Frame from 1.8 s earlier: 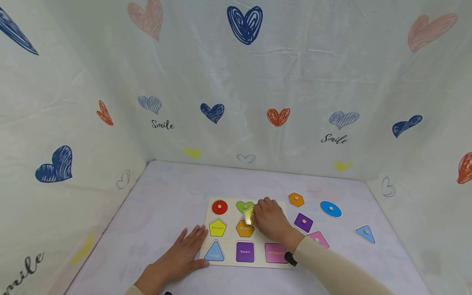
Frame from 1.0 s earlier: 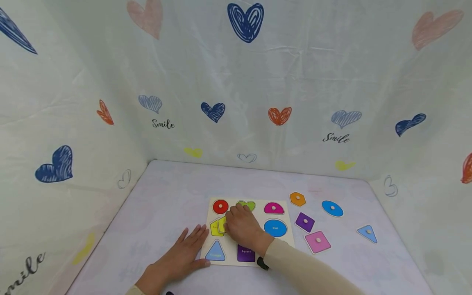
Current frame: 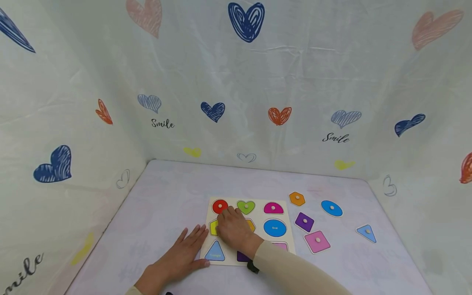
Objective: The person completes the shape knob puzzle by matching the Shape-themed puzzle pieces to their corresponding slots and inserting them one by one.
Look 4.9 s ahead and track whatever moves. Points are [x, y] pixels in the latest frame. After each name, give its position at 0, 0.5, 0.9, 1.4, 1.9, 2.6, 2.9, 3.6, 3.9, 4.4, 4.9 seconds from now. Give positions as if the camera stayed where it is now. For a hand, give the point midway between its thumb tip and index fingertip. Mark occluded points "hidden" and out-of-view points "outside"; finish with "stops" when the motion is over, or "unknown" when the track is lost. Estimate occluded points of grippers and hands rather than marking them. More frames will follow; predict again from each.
right hand: [217, 226] [216, 226] [215, 226] [215, 224] [218, 224] [231, 216] [241, 215] [270, 208] [284, 201] [298, 197] [297, 198]

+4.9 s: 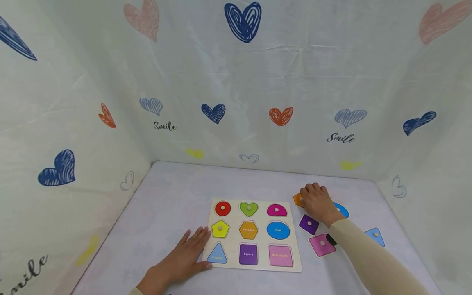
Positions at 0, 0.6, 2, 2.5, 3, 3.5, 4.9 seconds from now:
orange hexagon puzzle piece: [301, 200] [301, 199] [272, 208] [260, 216] [253, 222] [251, 227] [248, 229]
right hand: [301, 200] [303, 199] [272, 208] [260, 217] [254, 222] [251, 225] [247, 229]

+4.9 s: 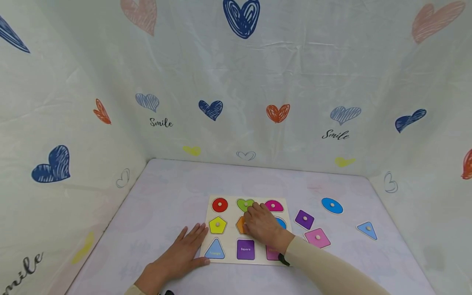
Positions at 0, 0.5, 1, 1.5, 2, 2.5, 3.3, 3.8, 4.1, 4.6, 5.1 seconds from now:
blue oval puzzle piece: [332, 206] [332, 206] [332, 206] [332, 206] [332, 206] [332, 205] [332, 204] [332, 204] [333, 205] [327, 201] [316, 201]
right hand: [244, 225] [244, 226] [243, 225] [250, 217] [284, 203] [320, 200] [336, 206] [335, 207] [336, 208] [332, 204] [320, 205]

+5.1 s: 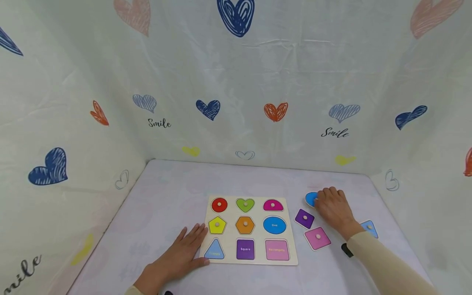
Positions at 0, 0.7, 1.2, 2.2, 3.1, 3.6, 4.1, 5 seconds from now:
blue oval puzzle piece: [316, 200] [291, 213] [276, 223] stops
right hand: [320, 204] [293, 215] [278, 224] [274, 225] stops

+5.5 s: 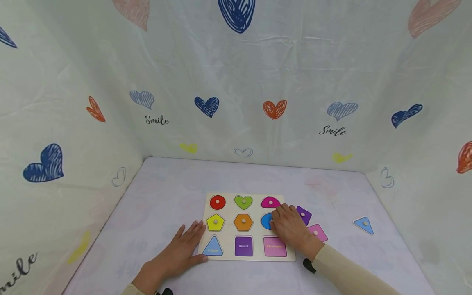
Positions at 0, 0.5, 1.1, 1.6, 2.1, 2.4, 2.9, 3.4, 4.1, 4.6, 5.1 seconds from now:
right hand: [272, 223] [272, 224] [272, 223] [284, 219] [308, 217] [327, 215] [360, 219] [373, 226] [371, 227] [371, 228] [363, 224]

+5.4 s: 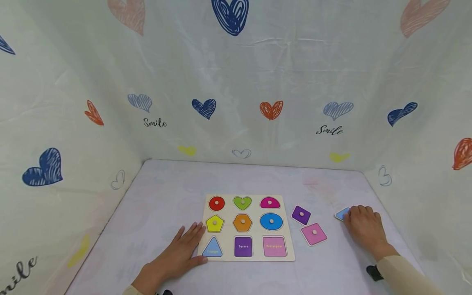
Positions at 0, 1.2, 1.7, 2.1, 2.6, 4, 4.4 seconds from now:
light blue triangle puzzle piece: [344, 216] [299, 214] [276, 216] [258, 219] [235, 231] [210, 249] [210, 249]
right hand: [352, 220] [302, 215] [279, 217] [260, 220] [236, 230] [209, 246] [209, 246]

